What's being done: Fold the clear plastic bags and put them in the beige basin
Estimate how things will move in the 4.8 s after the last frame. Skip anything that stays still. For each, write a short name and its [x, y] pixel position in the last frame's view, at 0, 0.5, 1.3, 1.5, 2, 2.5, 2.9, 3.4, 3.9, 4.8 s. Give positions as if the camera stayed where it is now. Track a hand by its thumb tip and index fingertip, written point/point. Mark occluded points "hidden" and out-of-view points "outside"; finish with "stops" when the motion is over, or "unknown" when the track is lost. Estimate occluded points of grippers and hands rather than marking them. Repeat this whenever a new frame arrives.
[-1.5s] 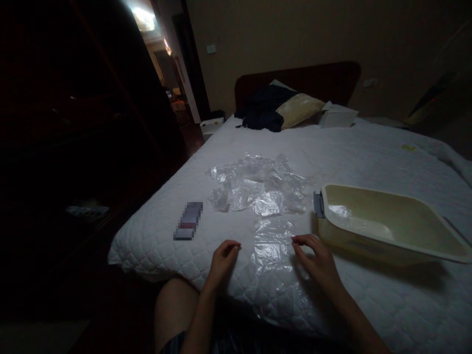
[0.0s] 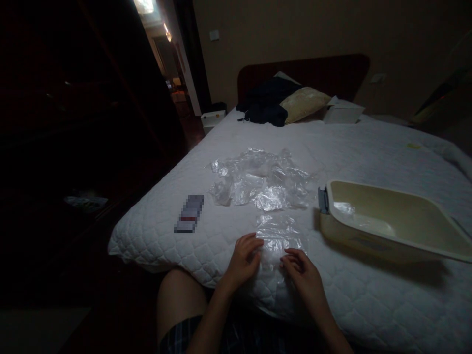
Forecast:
left hand: [258, 254]/[264, 243] [260, 247]/[265, 244] [259, 248]/[263, 246] [260, 247]/[263, 247] [259, 248]/[262, 248] [257, 242]/[258, 242] [256, 220]/[254, 225] [258, 224]/[253, 227] unknown
right hand: [283, 257]/[285, 252] [282, 256]/[282, 252] [254, 307]/[252, 293] [260, 299]/[254, 295] [269, 313]/[258, 306] [276, 273]/[269, 270] [301, 226]/[299, 227] [300, 231]/[299, 230] [295, 228]/[296, 229] [298, 228]/[295, 226]

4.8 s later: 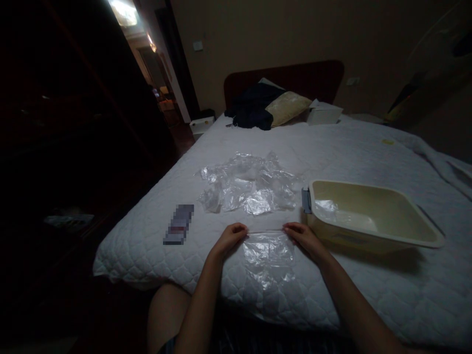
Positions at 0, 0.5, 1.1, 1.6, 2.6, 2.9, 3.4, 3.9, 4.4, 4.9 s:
clear plastic bag: [268, 260] [267, 259] [266, 259] [265, 259] [265, 258] [264, 257] [266, 259] [267, 256] [268, 265] [265, 269]
left hand: [249, 232]/[247, 231] [247, 231]/[249, 228] [246, 229]/[247, 230] [237, 231]/[241, 235] [236, 226]/[241, 229] [239, 234]/[237, 234] [247, 235]/[244, 233] [242, 237]/[245, 234] [243, 262]/[249, 263] [244, 268]/[254, 262]
right hand: [286, 229]/[283, 227] [288, 234]/[285, 234] [289, 236]/[283, 239] [288, 233]/[284, 234] [290, 225]/[289, 225] [290, 233]/[291, 230] [284, 230]/[285, 231] [287, 232]/[286, 230] [295, 257]/[288, 253] [286, 256]/[276, 247]

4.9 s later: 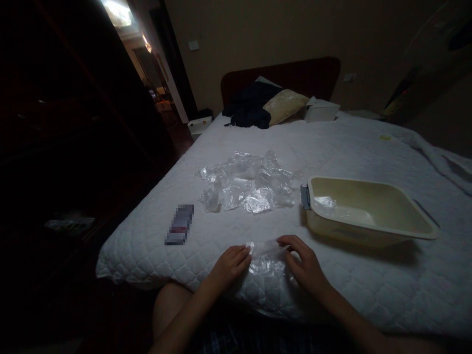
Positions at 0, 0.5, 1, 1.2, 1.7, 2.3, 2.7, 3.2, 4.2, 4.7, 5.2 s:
clear plastic bag: [266, 265] [259, 271] [264, 267] [270, 264] [269, 261] [266, 242] [266, 244] [267, 252] [266, 249] [258, 249] [264, 246]
left hand: [246, 265]/[255, 260] [247, 265]/[253, 258] [246, 265]/[252, 258] [245, 265]/[253, 258] [245, 249]/[243, 238] [249, 234]/[247, 228] [247, 235]/[245, 235] [242, 243]/[248, 239] [244, 256]/[251, 250] [243, 255]/[251, 249] [237, 252]/[248, 245]
right hand: [286, 252]/[276, 244] [260, 243]/[254, 234] [280, 240]/[277, 236] [293, 239]/[291, 235] [289, 239]/[287, 232] [282, 222]/[285, 222] [283, 230]/[282, 218] [292, 237]/[286, 235] [286, 244]/[275, 234] [266, 230]/[263, 229] [294, 228]/[292, 227]

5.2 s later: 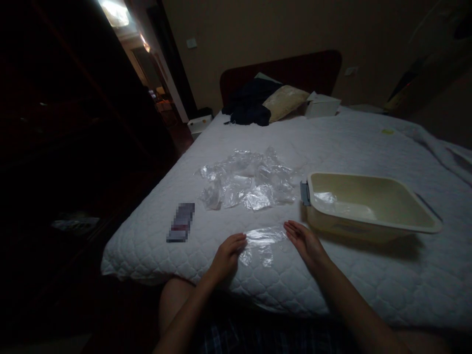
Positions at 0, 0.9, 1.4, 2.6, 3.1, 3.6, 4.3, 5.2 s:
clear plastic bag: [264, 242] [262, 242] [263, 235] [266, 244] [269, 245] [277, 242] [265, 245] [271, 248]
left hand: [238, 248]/[248, 242] [245, 240]/[245, 236] [246, 239]/[247, 228] [244, 250]/[250, 249] [250, 271]/[255, 253] [251, 273]/[255, 253] [246, 253]/[250, 244] [274, 245]/[272, 244]
right hand: [294, 224]/[291, 223] [279, 233]/[280, 228] [282, 227]/[278, 220] [292, 249]/[287, 245] [297, 249]/[288, 243] [259, 236]/[252, 231] [300, 231]/[290, 228] [308, 232]/[294, 228]

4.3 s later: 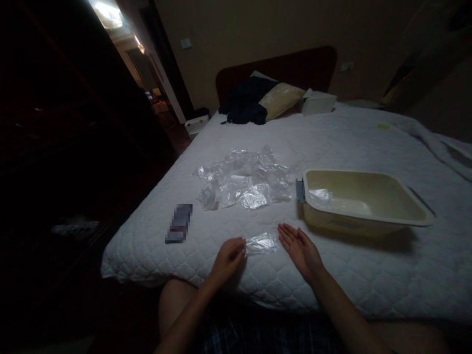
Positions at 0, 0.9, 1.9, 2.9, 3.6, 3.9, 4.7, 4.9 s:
clear plastic bag: [262, 243] [268, 246] [257, 233] [258, 231] [258, 236] [263, 239] [267, 239] [268, 236]
left hand: [244, 252]/[247, 242] [272, 243]/[269, 242] [255, 224]/[253, 222] [256, 227]/[256, 221] [256, 229]/[254, 221] [253, 228]/[256, 219] [266, 238]/[266, 235] [265, 234]/[265, 230]
right hand: [296, 228]/[287, 225] [304, 229]/[291, 226] [265, 224]/[271, 220] [263, 229]/[263, 220] [266, 231]/[262, 230] [270, 229]/[267, 228] [271, 232]/[268, 227] [272, 229]/[271, 230]

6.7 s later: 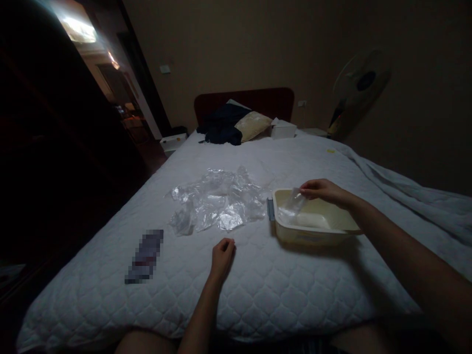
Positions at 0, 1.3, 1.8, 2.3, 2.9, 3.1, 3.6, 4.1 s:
clear plastic bag: [293, 205] [285, 214] stops
clear plastic bag: [232, 215] [232, 215] [232, 215] [232, 215] [231, 219] [233, 221] [230, 226] [224, 236]
left hand: [234, 240]/[235, 248] [233, 241]/[235, 249] [233, 240]/[234, 249] [232, 241]/[234, 250] [230, 240]/[233, 248] [232, 239]/[232, 237] [221, 238]/[226, 240] [217, 239]/[219, 235]
right hand: [299, 192]/[298, 194] [284, 220]/[278, 215] [284, 208]/[280, 205] [246, 208]/[240, 202] [242, 226]/[238, 226] [243, 225]/[241, 222] [233, 242]/[230, 243] [239, 243]/[228, 238]

